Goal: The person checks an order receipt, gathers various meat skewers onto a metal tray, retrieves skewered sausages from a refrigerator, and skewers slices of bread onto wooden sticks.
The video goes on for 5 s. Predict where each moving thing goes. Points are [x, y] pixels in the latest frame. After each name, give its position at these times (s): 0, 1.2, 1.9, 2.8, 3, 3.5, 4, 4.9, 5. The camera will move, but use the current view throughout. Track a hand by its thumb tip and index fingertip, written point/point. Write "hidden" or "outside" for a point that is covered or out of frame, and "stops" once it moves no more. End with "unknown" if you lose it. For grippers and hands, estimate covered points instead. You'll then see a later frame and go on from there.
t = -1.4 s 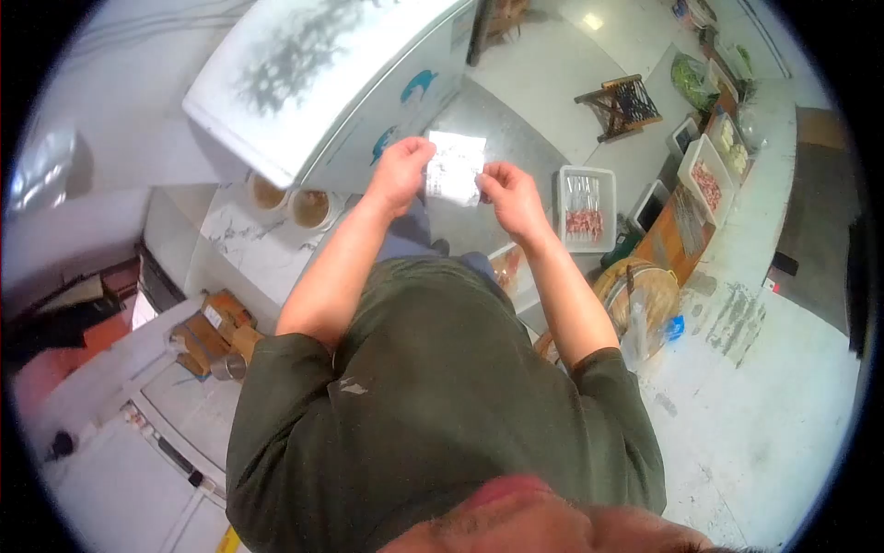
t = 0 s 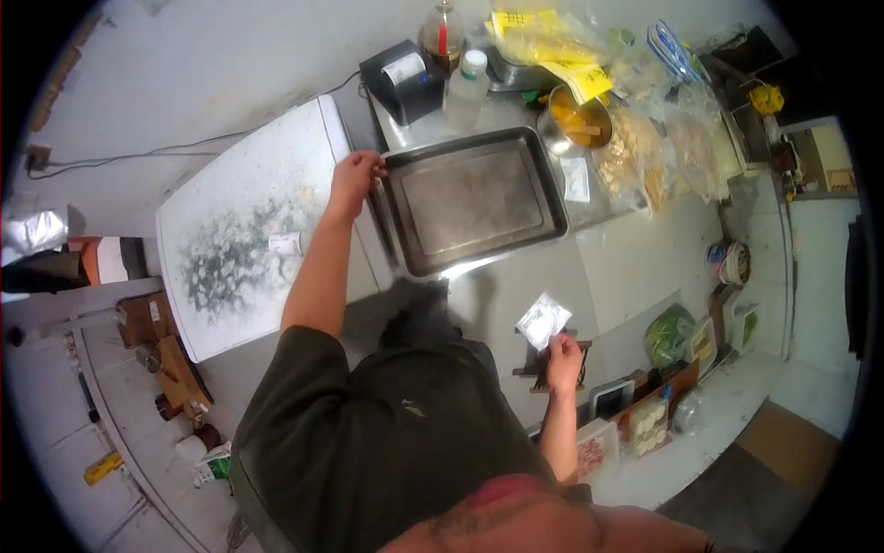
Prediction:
creased white paper receipt: [544, 321] [558, 226] [314, 243] [327, 241] [320, 243] [308, 249] [305, 247] [400, 248] [454, 250]
printed order receipt: [403, 66] [276, 180] [245, 263] [235, 263] stops
left hand: [374, 154]/[380, 159] [247, 186]/[256, 185] [232, 265]/[234, 266] [224, 269]/[227, 272] [222, 273]/[225, 276] [273, 285]/[257, 261] [296, 268]/[292, 256] [337, 283]/[343, 275] [326, 287]/[330, 282]
right hand: [553, 337]/[550, 341] [576, 236]/[574, 240] [330, 243]/[333, 246] [341, 244]/[350, 234] [336, 250]/[346, 239] [318, 269]/[305, 234] [318, 272]/[312, 236] [398, 230]/[398, 230] [458, 220]/[454, 225]

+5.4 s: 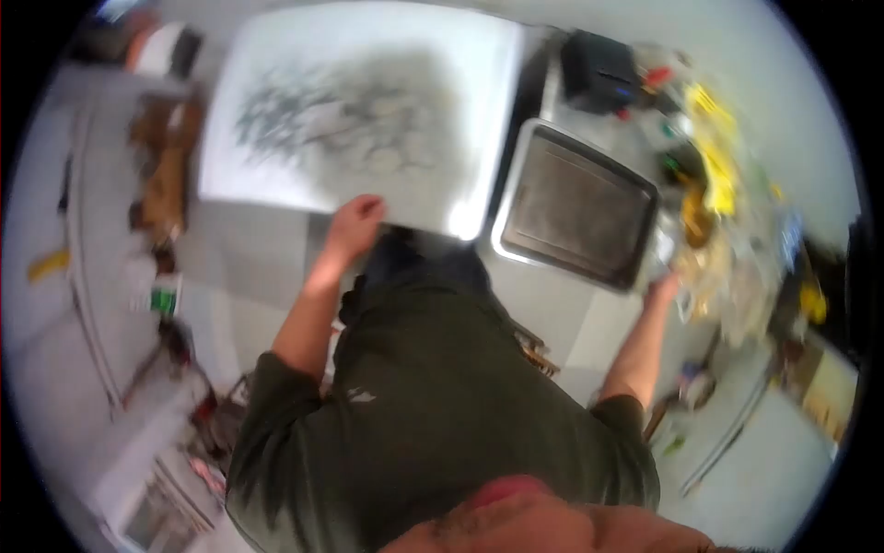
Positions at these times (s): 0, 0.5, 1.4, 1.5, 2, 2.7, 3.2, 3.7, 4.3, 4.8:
printed order receipt: [323, 119] [323, 119] [318, 119] [303, 123] [171, 245] [144, 336] [129, 360] [148, 413] [184, 444] [178, 440]
left hand: [381, 206]/[377, 203] [314, 222]/[318, 222] [296, 118]/[301, 125] [279, 124]/[286, 127] [163, 259]/[170, 255] [145, 349]/[149, 345] [132, 369]/[135, 365] [151, 420]/[152, 414] [183, 451]/[183, 446] [176, 444]/[176, 441]
right hand: [677, 265]/[666, 262] [693, 257]/[675, 262] [589, 228]/[590, 222] [551, 183]/[553, 179] [236, 181]/[242, 177] [136, 325]/[142, 327] [122, 354]/[127, 355] [144, 411]/[147, 409] [174, 460]/[175, 462] [189, 473]/[196, 485]

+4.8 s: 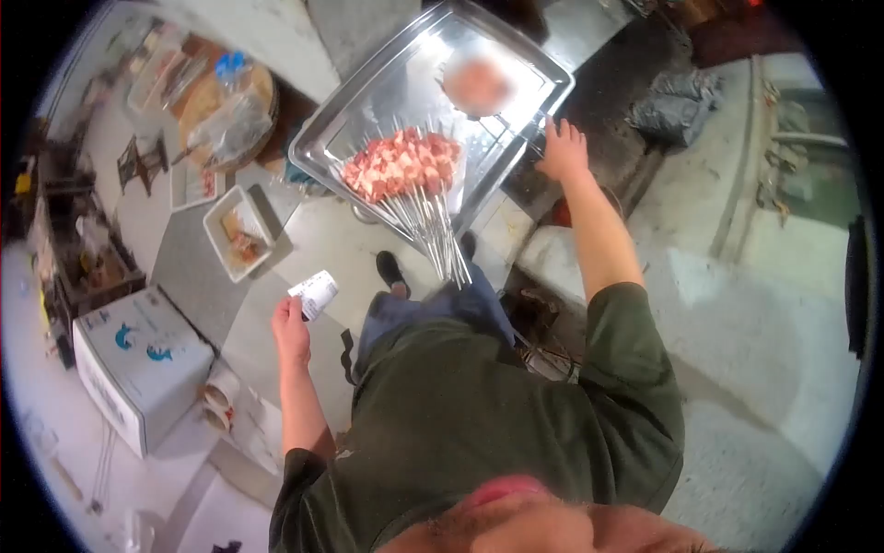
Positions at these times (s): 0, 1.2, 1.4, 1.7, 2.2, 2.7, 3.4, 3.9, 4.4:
printed order receipt: [314, 294] [369, 286] [433, 279] [440, 274] [443, 277] [445, 274] [444, 273] [445, 266] [447, 263]
large bunch of raw meat skewers: [403, 167] [403, 167] [403, 167] [398, 170] [399, 171] [395, 171] stops
small bunch of raw meat skewers: [478, 86] [492, 72] stops
handful of raw meat skewers: hidden hidden hidden hidden hidden [444, 159] [446, 153] [454, 136] [462, 127]
left hand: [294, 299]/[304, 301] [349, 294]/[357, 294] [412, 274]/[418, 280] [429, 263]/[420, 269] [428, 266]/[422, 273] [429, 266]/[421, 274] [430, 267]/[422, 273] [431, 264]/[424, 273] [434, 260]/[425, 269]
right hand: [546, 160]/[551, 116] [447, 209]/[461, 205] [437, 212]/[451, 205] [448, 204]/[456, 198] [442, 210]/[452, 215] [449, 202]/[457, 208] [463, 190]/[465, 192] [479, 173]/[482, 177] [498, 159]/[499, 160]

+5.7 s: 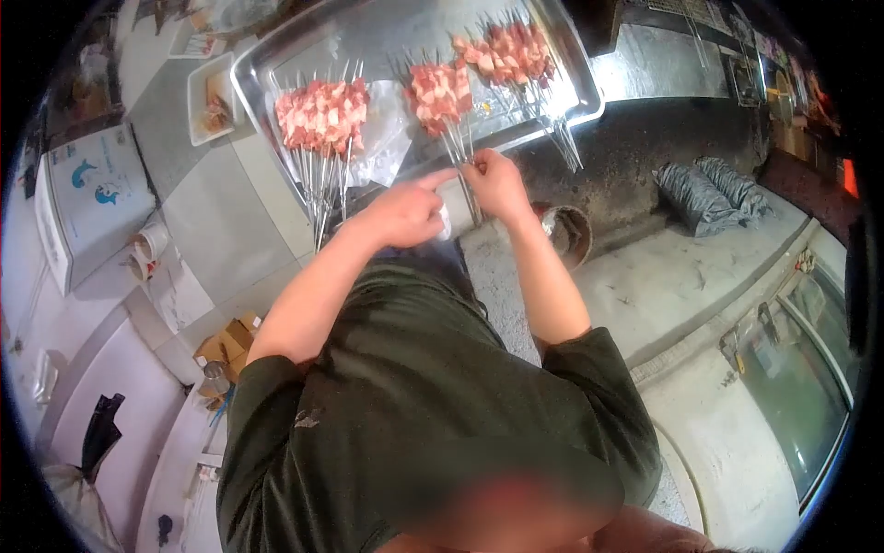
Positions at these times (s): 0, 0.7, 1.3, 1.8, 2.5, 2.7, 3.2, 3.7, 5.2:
left hand: [435, 218]/[424, 220] [442, 207]/[440, 203] [440, 197]/[438, 195] [437, 194]/[438, 191] [433, 199]/[435, 196] [434, 198]/[435, 197] [435, 200]/[432, 197] [436, 202]/[432, 198] [432, 207]/[429, 202]
right hand: [468, 168]/[474, 162] [480, 158]/[484, 156] [483, 159]/[484, 155] [492, 155]/[489, 160] [495, 149]/[494, 155] [495, 150]/[497, 152] [496, 149]/[498, 150] [505, 139]/[508, 139] [509, 151]/[516, 147]

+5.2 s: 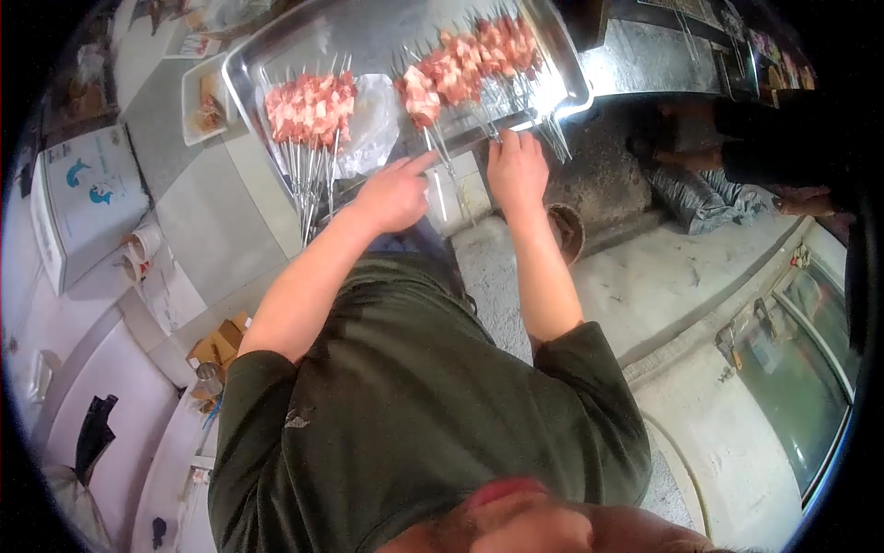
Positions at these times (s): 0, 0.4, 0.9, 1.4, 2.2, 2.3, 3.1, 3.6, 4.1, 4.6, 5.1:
printed order receipt: hidden hidden [344, 212] [328, 234] [295, 193] [276, 195] [169, 233] [144, 229] [109, 208] [128, 184] [179, 168]
large bunch of raw meat skewers: [309, 112] [309, 112] [309, 112] [300, 116] [280, 129] [280, 129] [274, 124] [248, 134] [135, 154] [135, 98] [185, 85]
left hand: [418, 197]/[415, 193] [417, 197]/[411, 198] [321, 206]/[328, 209] [310, 222]/[308, 220] [270, 194]/[283, 188] [250, 198]/[262, 192] [157, 245]/[164, 235] [133, 239]/[140, 231] [103, 217]/[108, 212] [121, 193]/[127, 190] [174, 178]/[177, 174]
right hand: [495, 139]/[502, 136] [446, 175]/[444, 187] [380, 183]/[391, 172] [334, 158]/[343, 161] [440, 148]/[460, 140] [405, 152]/[432, 139] [292, 197]/[317, 172] [288, 205]/[293, 205] [183, 222]/[186, 222] [151, 113]/[158, 98] [205, 81]/[206, 74]

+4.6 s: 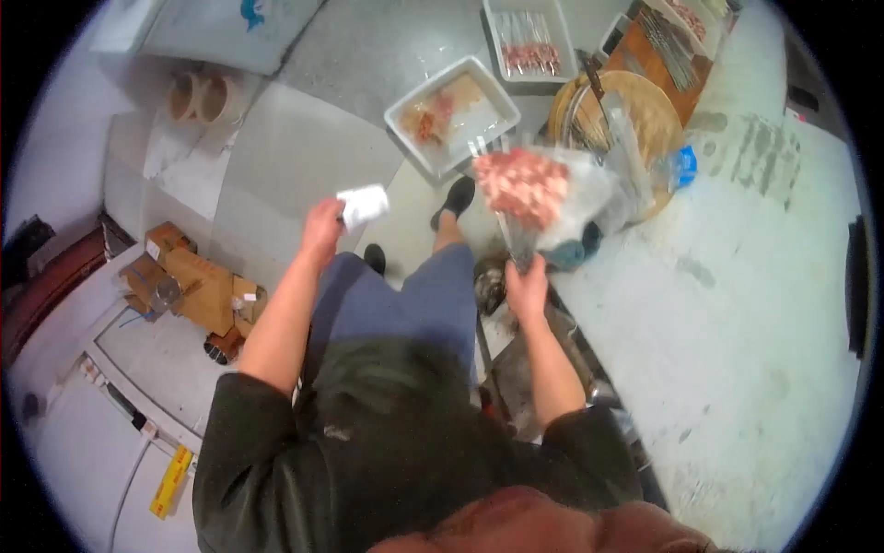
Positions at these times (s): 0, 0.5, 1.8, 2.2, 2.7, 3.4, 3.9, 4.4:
printed order receipt: [362, 206] [390, 205] [415, 193] [411, 184] [409, 193] stops
large bunch of raw meat skewers: [524, 188] [482, 103] stops
left hand: [341, 202]/[347, 200] [375, 204]/[381, 206] [403, 193]/[406, 197] [399, 185]/[402, 187] [397, 192]/[402, 195] stops
right hand: [511, 264]/[529, 255] [495, 139]/[502, 134] [472, 123]/[481, 117] [430, 134]/[434, 134] [444, 137]/[450, 138] [457, 128]/[463, 135] [465, 140]/[467, 143] [470, 117]/[476, 121]

